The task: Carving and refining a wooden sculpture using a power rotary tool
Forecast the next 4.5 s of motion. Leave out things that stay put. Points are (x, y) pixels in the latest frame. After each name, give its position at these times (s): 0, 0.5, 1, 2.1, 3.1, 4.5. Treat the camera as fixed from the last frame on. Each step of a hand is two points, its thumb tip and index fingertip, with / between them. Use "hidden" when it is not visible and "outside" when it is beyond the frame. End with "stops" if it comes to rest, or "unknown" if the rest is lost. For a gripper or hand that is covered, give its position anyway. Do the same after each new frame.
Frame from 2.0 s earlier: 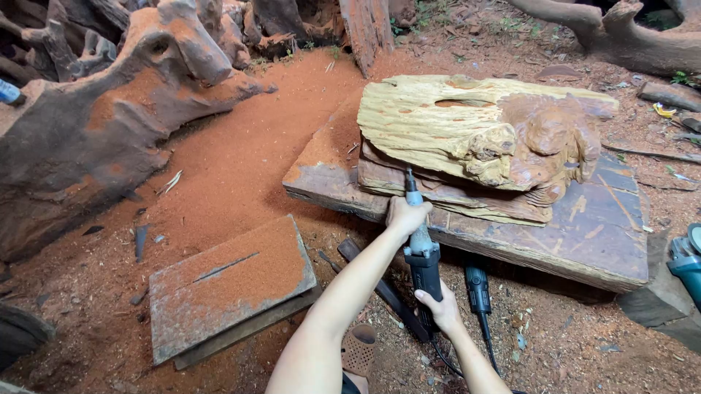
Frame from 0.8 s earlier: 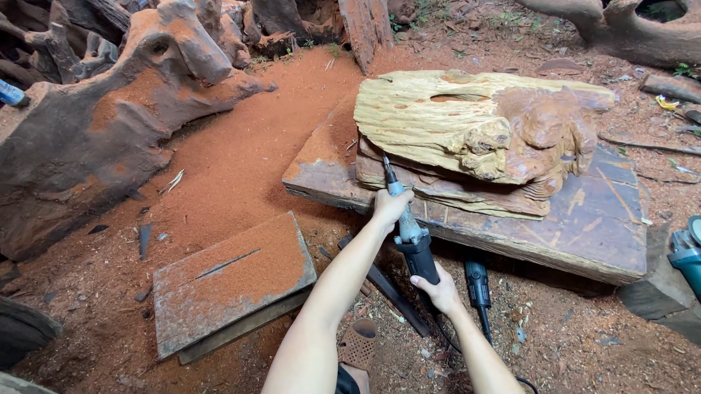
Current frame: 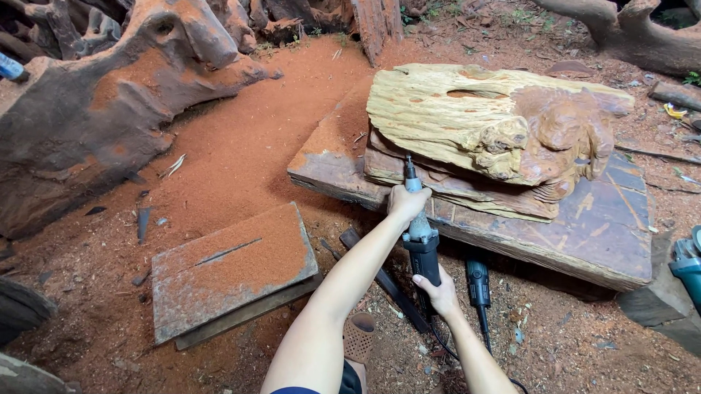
left hand: (431, 195)/(418, 196) (422, 192)/(413, 194) (416, 185)/(413, 188) (432, 190)/(427, 194) (426, 189)/(425, 188) (434, 191)/(426, 192)
right hand: (415, 272)/(424, 271) (411, 270)/(422, 266) (410, 266)/(420, 263) (422, 272)/(426, 269) (425, 269)/(429, 252) (423, 271)/(435, 268)

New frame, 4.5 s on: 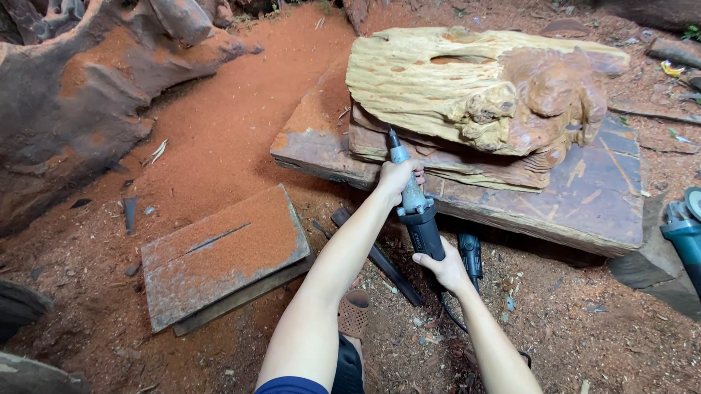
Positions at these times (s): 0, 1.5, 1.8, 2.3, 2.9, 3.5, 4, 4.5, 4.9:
black and silver rotary die grinder: (417, 212) (425, 221) (427, 222) (423, 227) (413, 218) (409, 212) (407, 207) (410, 211) (410, 214)
left hand: (424, 167)/(417, 168) (433, 177)/(423, 178) (435, 180)/(424, 179) (433, 182)/(425, 183) (420, 177)/(417, 181) (416, 172)/(404, 171) (411, 165)/(400, 165) (414, 169)/(401, 168) (417, 170)/(404, 169)
right hand: (416, 249)/(427, 245) (421, 265)/(429, 261) (423, 265)/(430, 262) (407, 272)/(416, 268) (407, 261)/(413, 256) (406, 254)/(413, 247) (405, 246)/(416, 237) (408, 249)/(416, 243) (408, 252)/(416, 247)

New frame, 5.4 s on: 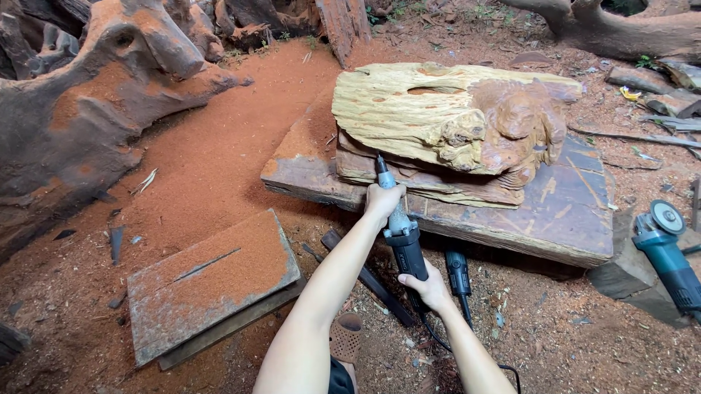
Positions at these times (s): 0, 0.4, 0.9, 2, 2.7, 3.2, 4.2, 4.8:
right hand: (398, 276)/(406, 271) (402, 275)/(410, 271) (407, 279)/(415, 274) (394, 277)/(401, 271) (395, 272)/(401, 266) (395, 270)/(400, 264) (396, 268)/(401, 256) (394, 268)/(400, 258)

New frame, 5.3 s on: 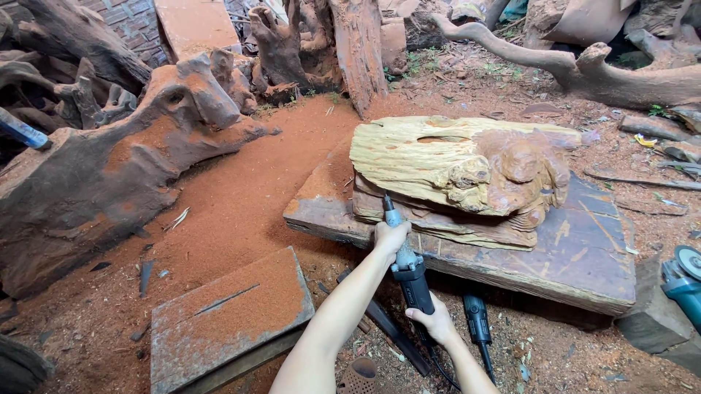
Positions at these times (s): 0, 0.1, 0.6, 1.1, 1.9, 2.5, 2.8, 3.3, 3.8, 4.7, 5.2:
right hand: (406, 311)/(413, 302) (407, 311)/(412, 300) (408, 311)/(414, 300) (405, 311)/(412, 301) (408, 312)/(414, 299) (410, 312)/(417, 304) (410, 313)/(417, 303) (411, 314)/(416, 305) (412, 316)/(417, 306) (416, 319)/(422, 314) (417, 323)/(425, 319)

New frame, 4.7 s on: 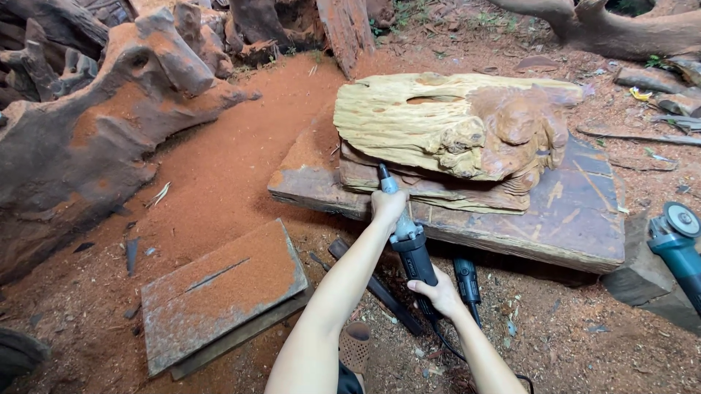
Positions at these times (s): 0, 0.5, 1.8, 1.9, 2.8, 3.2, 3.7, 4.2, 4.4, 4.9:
black and silver rotary die grinder: (407, 240) (410, 242) (426, 251) (426, 253) (426, 244) (433, 243) (445, 250) (450, 252) stops
left hand: (409, 197)/(397, 197) (409, 200)/(400, 200) (423, 208)/(420, 208) (425, 209)/(420, 209) (424, 190)/(420, 193) (431, 199)/(427, 200) (441, 205)/(437, 207) (444, 206)/(436, 206) stops
right hand: (408, 284)/(414, 279) (409, 288)/(417, 284) (423, 298)/(433, 295) (424, 297)/(434, 296) (433, 290)/(444, 294) (440, 289)/(448, 296) (451, 296)/(458, 300) (458, 299)/(466, 300) stops

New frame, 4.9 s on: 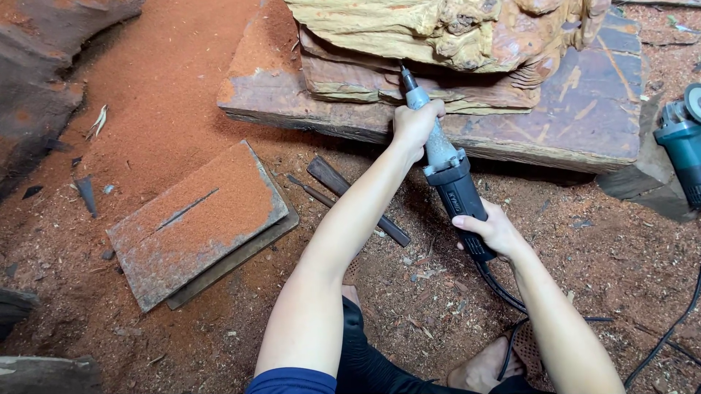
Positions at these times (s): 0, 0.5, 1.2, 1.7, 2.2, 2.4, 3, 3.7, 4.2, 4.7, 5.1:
black and silver rotary die grinder: (448, 171) (449, 171) (451, 172) (455, 175) (459, 177) (462, 177) (468, 179) (481, 187) (419, 192) (361, 151) (359, 150)
left hand: (443, 117)/(432, 116) (447, 117)/(436, 117) (448, 116)/(448, 118) (456, 118)/(453, 120) (464, 117)/(460, 119) (468, 118)/(465, 119) (473, 122)/(467, 123) (491, 128)/(485, 132) (426, 141)/(422, 142) (363, 94)/(356, 99) (359, 93)/(354, 100)
right hand: (453, 219)/(459, 216) (455, 220)/(458, 216) (455, 221)/(458, 217) (459, 224)/(460, 219) (461, 225)/(464, 219) (463, 225)/(467, 220) (468, 228)/(471, 222) (477, 238)/(481, 233) (417, 236)/(425, 221) (355, 195)/(367, 194) (352, 195)/(362, 192)

